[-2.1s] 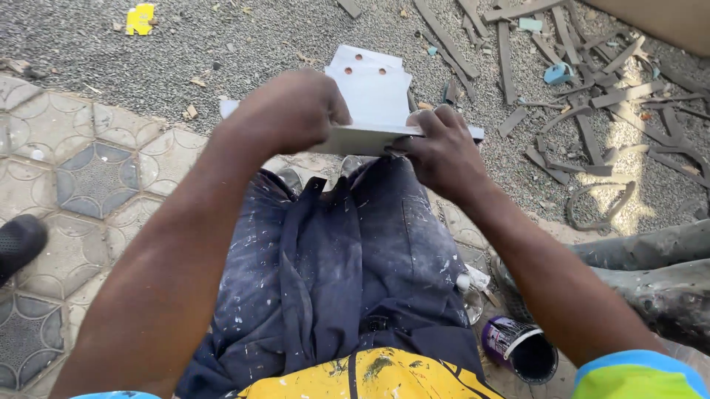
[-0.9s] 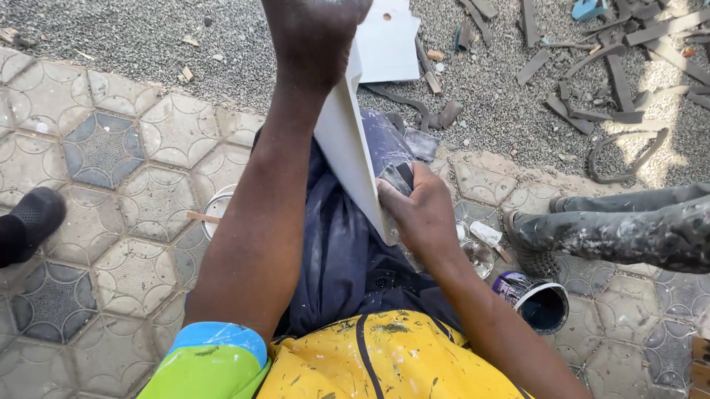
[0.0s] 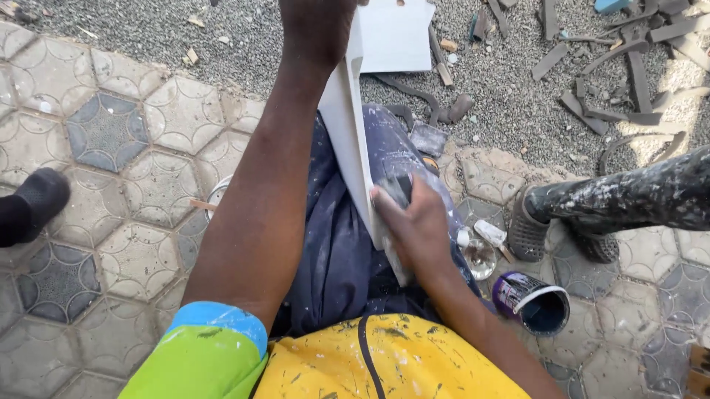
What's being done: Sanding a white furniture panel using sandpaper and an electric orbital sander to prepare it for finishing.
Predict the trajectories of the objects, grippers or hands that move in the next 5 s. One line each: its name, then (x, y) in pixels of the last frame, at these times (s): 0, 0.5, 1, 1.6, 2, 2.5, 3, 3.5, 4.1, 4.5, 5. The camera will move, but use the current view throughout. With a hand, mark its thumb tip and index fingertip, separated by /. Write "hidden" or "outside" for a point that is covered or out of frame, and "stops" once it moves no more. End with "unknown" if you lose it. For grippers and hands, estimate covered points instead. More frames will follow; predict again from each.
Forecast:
white notched furniture panel: (346, 131) (338, 132) (328, 134) (308, 130) (310, 134) (315, 123) (323, 123) (321, 125) (317, 144) (282, 135) (365, 139)
folded gray sandpaper: (394, 199) (389, 189) (402, 232) (336, 159) (385, 237) (387, 245) (394, 256) (394, 232) (377, 203) (398, 233) (453, 174)
right hand: (373, 193)/(391, 203) (361, 181)/(380, 191) (377, 220)/(388, 217) (333, 165)/(335, 170) (349, 197)/(348, 201) (361, 198)/(364, 207) (367, 211)/(382, 215) (353, 188)/(364, 190) (338, 156)/(355, 159) (364, 209)/(367, 187) (456, 173)/(446, 162)

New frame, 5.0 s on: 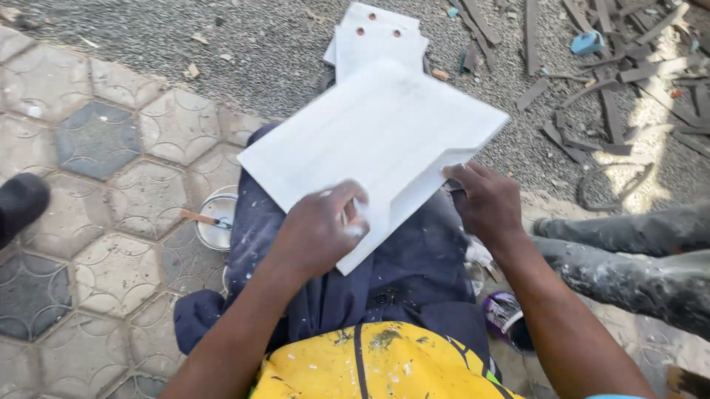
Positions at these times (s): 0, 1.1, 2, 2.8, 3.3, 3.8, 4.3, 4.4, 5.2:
white notched furniture panel: (372, 150) (382, 132) (383, 129) (385, 130) (382, 128) (383, 131) (385, 132) (385, 133) (378, 129)
folded gray sandpaper: (453, 186) (444, 216) (441, 208) (462, 148) (496, 190) (460, 149) (457, 151) (496, 184) (436, 219)
left hand: (354, 220)/(363, 206) (405, 183)/(400, 152) (408, 186)/(402, 151) (412, 189)/(403, 153) (408, 186)/(401, 152) (416, 197)/(403, 157) (410, 186)/(404, 156) (406, 184)/(404, 157) (408, 179)/(400, 149)
right hand: (455, 186)/(446, 175) (413, 191)/(426, 196) (419, 187)/(431, 189) (468, 150)/(462, 150) (433, 192)/(431, 194) (465, 151)/(463, 147) (457, 154)/(456, 160) (434, 194)/(439, 196) (414, 187)/(423, 195)

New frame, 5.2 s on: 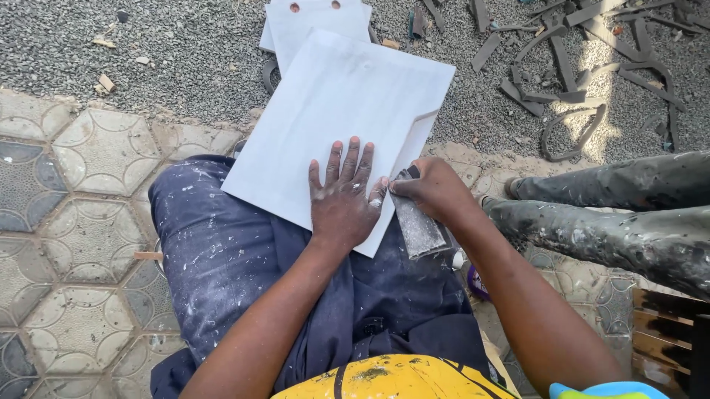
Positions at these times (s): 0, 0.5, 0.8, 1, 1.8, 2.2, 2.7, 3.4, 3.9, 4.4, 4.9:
folded gray sandpaper: (418, 219) (428, 227) (443, 147) (427, 190) (436, 116) (429, 120) (431, 116) (486, 99) (455, 159) (420, 226) (447, 145)
left hand: (382, 182)/(368, 148) (383, 180)/(370, 147) (386, 185)/(369, 151) (384, 184)/(368, 149) (395, 189)/(371, 148) (393, 191)/(370, 150) (388, 185)/(370, 150) (380, 182)/(372, 152) stops
right hand: (390, 189)/(400, 195) (396, 202)/(404, 202) (418, 126)/(432, 130) (393, 161)/(407, 159) (448, 116)/(441, 112) (433, 121)/(433, 113) (434, 121)/(440, 119) (433, 130)/(427, 133) (402, 203)/(408, 203) (391, 188)/(402, 190) (427, 120)/(438, 119)

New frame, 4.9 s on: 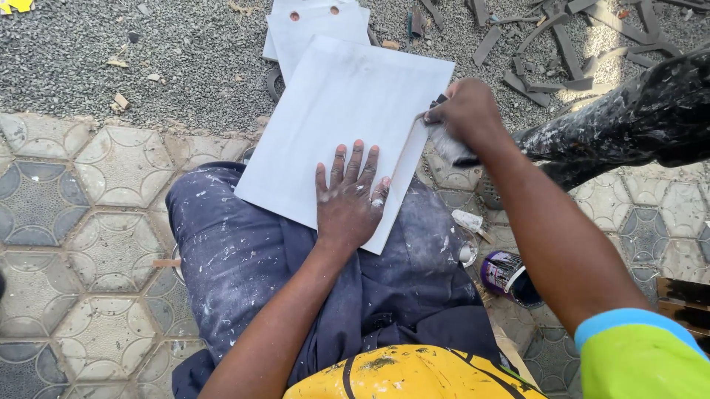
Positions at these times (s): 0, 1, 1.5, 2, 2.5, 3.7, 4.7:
folded gray sandpaper: (449, 142) (422, 216) (430, 216) (492, 132) (432, 115) (447, 140) (426, 190)
right hand: (427, 118)/(439, 117) (392, 176)/(408, 178) (396, 188)/(401, 177) (426, 145)/(424, 140) (447, 113)/(438, 114) (427, 143)/(433, 143) (434, 195)/(427, 192)

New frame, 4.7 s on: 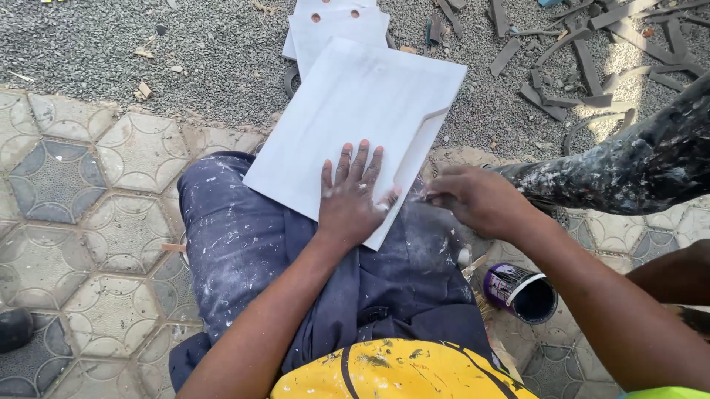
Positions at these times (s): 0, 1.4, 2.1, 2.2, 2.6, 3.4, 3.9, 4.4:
white notched furniture panel: (356, 133) (346, 139) (351, 142) (350, 142) (352, 135) (351, 144) (339, 145) (349, 90)
folded gray sandpaper: (427, 195) (445, 147) (425, 173) (427, 184) (413, 183) (412, 198) (408, 190) (355, 142)
left hand: (395, 190)/(379, 152) (386, 212)/(388, 182) (365, 215)/(357, 176) (368, 217)/(357, 178) (378, 225)/(375, 174) (377, 212)/(376, 176) (387, 190)/(363, 147) (325, 134)/(302, 134)
right hand: (435, 201)/(428, 198) (422, 130)/(443, 134) (404, 146)/(413, 165) (404, 151)/(414, 168) (397, 196)/(423, 161) (402, 161)/(409, 167) (390, 155)/(397, 157) (363, 115)/(363, 120)

